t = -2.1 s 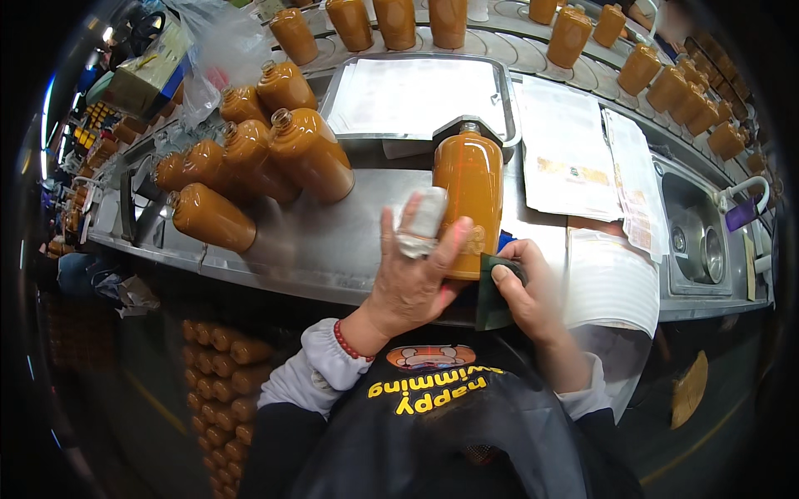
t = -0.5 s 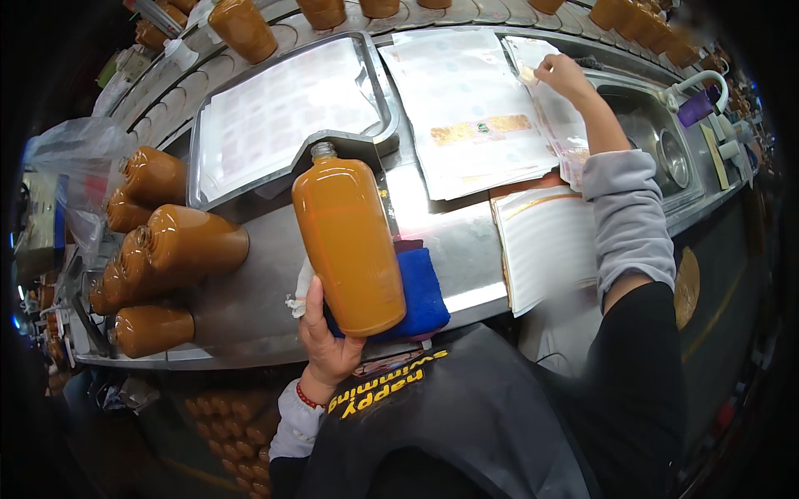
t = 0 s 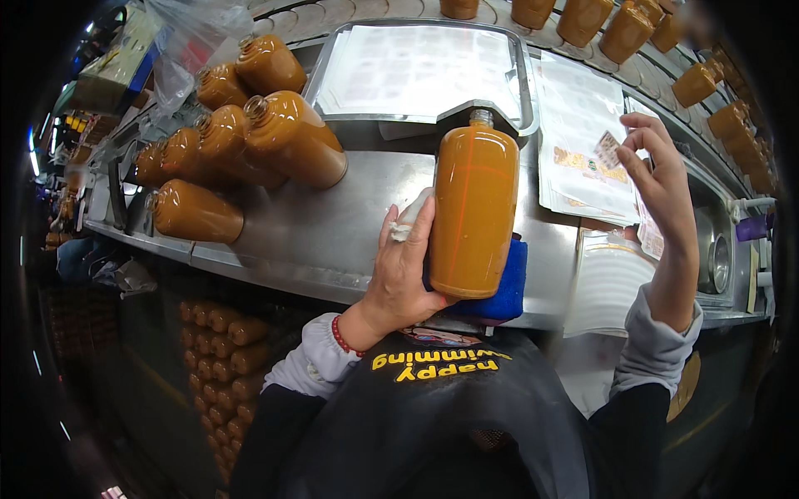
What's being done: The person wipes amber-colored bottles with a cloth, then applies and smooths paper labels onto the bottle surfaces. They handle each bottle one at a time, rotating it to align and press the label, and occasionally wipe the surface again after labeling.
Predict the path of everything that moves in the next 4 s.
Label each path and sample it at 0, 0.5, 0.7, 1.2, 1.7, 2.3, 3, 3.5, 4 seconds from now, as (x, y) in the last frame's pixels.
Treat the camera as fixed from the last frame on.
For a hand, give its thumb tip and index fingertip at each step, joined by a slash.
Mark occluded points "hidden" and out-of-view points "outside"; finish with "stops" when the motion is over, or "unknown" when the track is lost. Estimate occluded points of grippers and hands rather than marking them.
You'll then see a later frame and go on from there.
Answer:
dark green squeegee card: hidden hidden hidden hidden hidden hidden (499, 147) (489, 272) (504, 133)
square gold-print decal: (608, 151) (489, 201) (488, 197) (485, 199) (486, 196) (488, 191) (488, 194) (478, 195) (489, 193)
left hand: (465, 290)/(428, 199) (472, 287)/(436, 194) (478, 254)/(432, 156) (472, 188)/(445, 136) (472, 185)/(448, 136) (460, 187)/(447, 136) (474, 202)/(447, 140) (453, 254)/(448, 150) (468, 302)/(428, 201)
right hand: (622, 151)/(632, 158) (502, 181)/(515, 180) (503, 175)/(512, 178) (510, 204)/(506, 168) (497, 226)/(498, 178) (510, 228)/(506, 176) (487, 157)/(492, 134) (493, 285)/(508, 262) (500, 132)/(504, 125)

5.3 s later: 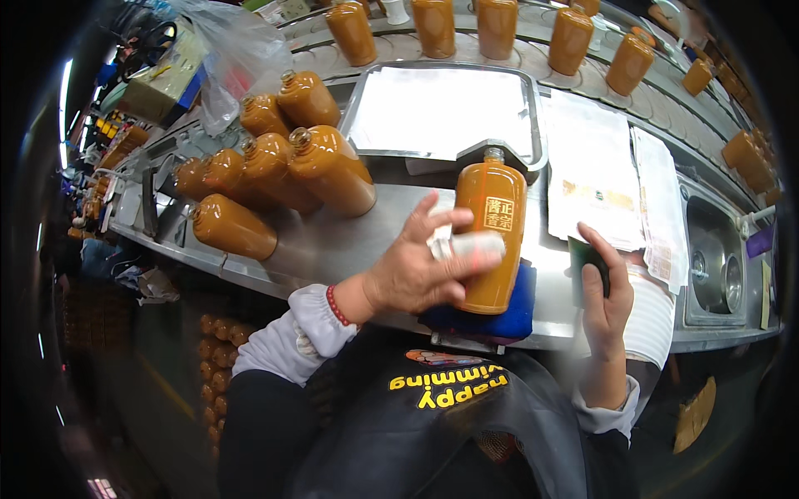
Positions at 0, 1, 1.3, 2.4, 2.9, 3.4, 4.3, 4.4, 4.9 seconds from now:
amber bottle: (488, 233) (286, 397) (270, 464) outside (265, 471) hidden hidden hidden hidden
amber bottle: (235, 227) (235, 227) (235, 227) (235, 227) (257, 196) (350, 282) (494, 239) (494, 242) (504, 248)
dark green squeegee card: (587, 266) (394, 334) (355, 322) (349, 297) (372, 282) (423, 248) hidden hidden hidden
square gold-print decal: (498, 217) (270, 389) (264, 467) hidden hidden hidden hidden hidden hidden
left hand: (467, 299)/(494, 259) (231, 395)/(232, 382) (253, 474)/(252, 474) outside (259, 470)/(255, 474) (307, 315)/(310, 191) (465, 214)/(463, 179) (463, 216)/(466, 185) (472, 233)/(476, 217)
right hand: (586, 266)/(587, 235) (394, 334)/(350, 320) (353, 321)/(331, 313) (350, 293)/(340, 289) (223, 168)/(226, 155) (348, 172)/(354, 150) (530, 132)/(520, 125) (487, 114)/(478, 109) (548, 85)/(542, 84)

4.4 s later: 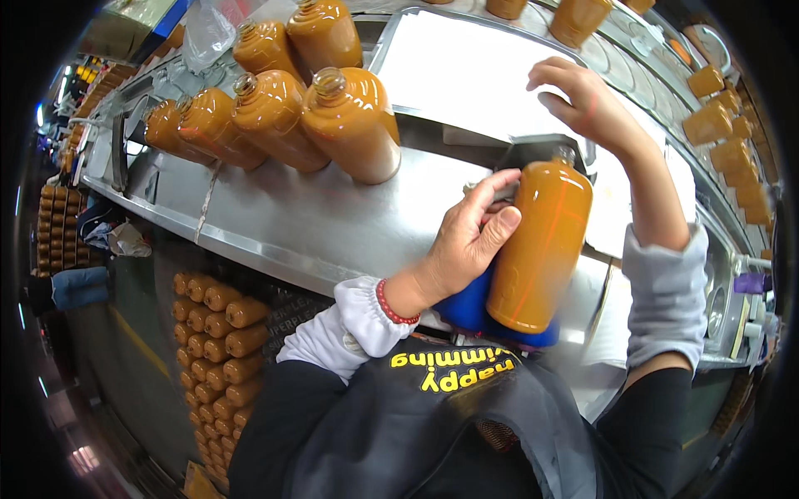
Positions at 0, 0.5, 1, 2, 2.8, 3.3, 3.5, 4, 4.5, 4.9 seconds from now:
white cover sheet: (474, 72) (474, 72) (479, 77) (447, 56) (534, 34) (574, 52) (591, 59) (638, 69) (653, 78) (669, 114)
left hand: (521, 215)/(517, 173) (520, 231)/(517, 208) (514, 226)/(514, 204) (516, 222)/(515, 201) (479, 140)/(490, 133) (443, 15)/(461, 24) (434, 24)/(433, 22) (507, 21)/(493, 4) (627, 66)/(631, 79) (621, 94)/(621, 88)
right hand: (546, 95)/(537, 87) (591, 74)/(584, 70) (576, 76)/(581, 80) (523, 89)/(539, 79) (606, 45)/(588, 37) (644, 79)/(617, 69) (655, 93)/(628, 82) (669, 101)/(641, 89) (672, 86)/(651, 69) (698, 121)/(683, 96)

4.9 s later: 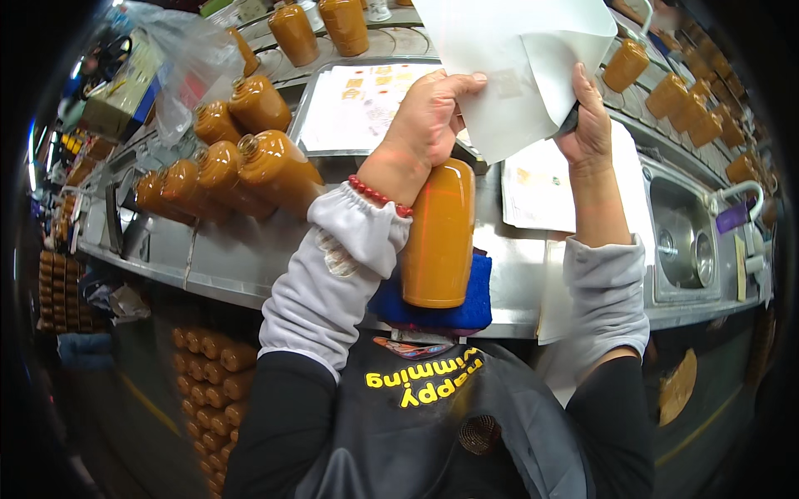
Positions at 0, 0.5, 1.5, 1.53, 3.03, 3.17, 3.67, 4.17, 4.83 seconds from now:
dark green squeegee card: (568, 121) (633, 233) hidden hidden (572, 222) (583, 212) (621, 175) (649, 180) hidden
white cover sheet: (514, 69) (630, 186) (598, 378) (598, 378) hidden hidden hidden hidden hidden
decal with two large gold characters and red dot: (503, 85) (627, 168) (605, 302) (604, 307) (539, 248) (546, 246) (589, 217) (614, 174) (624, 174)
left hand: (477, 76)/(485, 71) (613, 156)/(608, 150) (597, 296)/(599, 290) (594, 298)/(598, 293) (527, 245)/(528, 238) (532, 234)/(537, 228) (579, 200)/(588, 195) (607, 170)/(610, 140) (605, 153)/(607, 140)
right hand: (579, 66)/(559, 51) (676, 195)/(670, 167) (629, 366)/(634, 357) (634, 358)/(639, 349) (546, 253)/(556, 243) (561, 246)/(566, 233) (602, 203)/(610, 204) (628, 182)/(631, 176) (657, 168)/(655, 173)

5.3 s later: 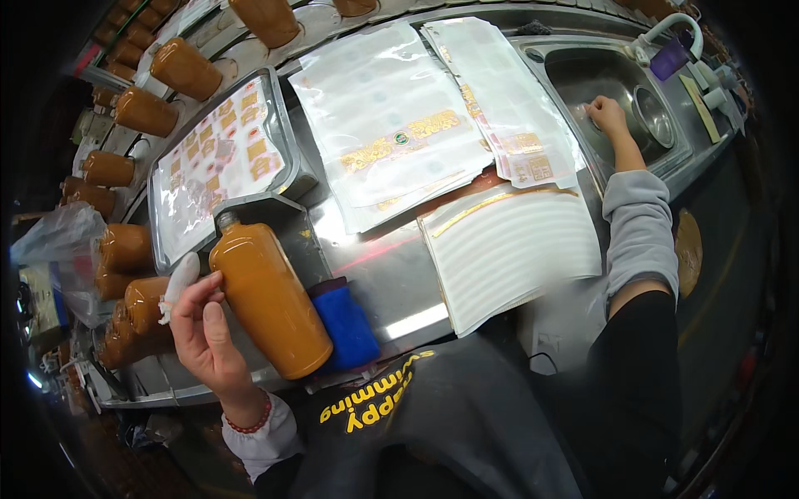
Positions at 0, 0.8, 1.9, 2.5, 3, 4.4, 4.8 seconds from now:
dark green squeegee card: hidden (405, 171) (314, 291) (263, 240) (269, 228) hidden hidden
decal with two large gold characters and red dot: (587, 112) (348, 228) (291, 324) (263, 290) (269, 285) (507, 104) (600, 117)
left hand: (214, 304)/(206, 277) (328, 340)/(242, 299) (336, 345)/(254, 301) (287, 319)/(254, 292) (272, 302)/(252, 284) (240, 298)/(230, 246) (231, 302)/(241, 252)
right hand: (583, 104)/(592, 108) (371, 190)/(390, 183) (302, 309)/(307, 308) (244, 260)/(253, 251) (248, 244)/(255, 236) (539, 74)/(531, 70) (596, 122)/(604, 125)

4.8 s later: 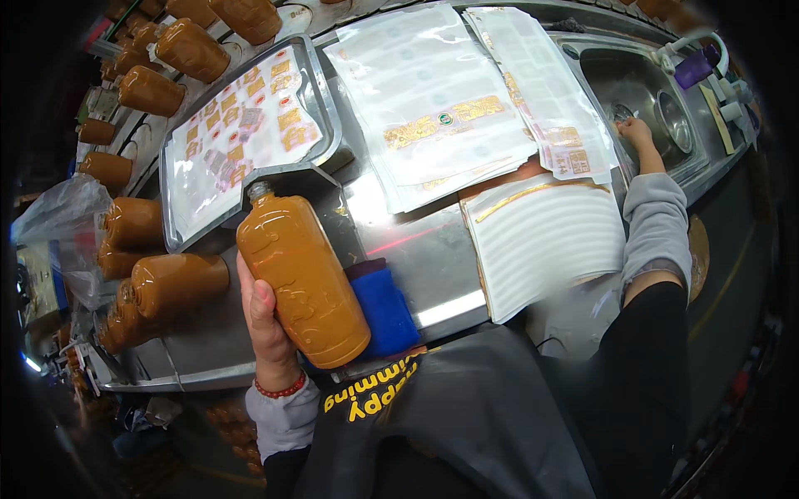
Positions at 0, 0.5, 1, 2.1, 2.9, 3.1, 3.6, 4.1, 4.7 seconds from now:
amber bottle: (303, 279) (307, 276) (309, 274) (311, 350) (311, 350) (311, 350) (311, 350) (308, 279) (304, 281)
dark green squeegee card: hidden hidden (341, 223) (348, 273) (394, 272) (419, 258) (413, 256) (327, 230) (314, 221)
decal with two large gold characters and red dot: (621, 116) (600, 68) (317, 283) (299, 260) (313, 296) (325, 304) (356, 296) (308, 283) (305, 268)
left hand: (258, 284)/(266, 228) (266, 275)/(271, 222) (247, 272)/(261, 217) (286, 273)/(266, 272) (285, 284)/(274, 274) (306, 274)/(294, 265) (324, 310)/(299, 282) (287, 289)/(263, 236) (281, 286)/(260, 231)
right hand: (617, 121)/(623, 124) (608, 62)/(611, 62) (301, 242)/(311, 229) (311, 297)/(318, 281) (362, 300)/(364, 280) (370, 276)/(349, 236) (365, 283)/(372, 276) (295, 252)/(307, 238) (281, 235)/(291, 221)

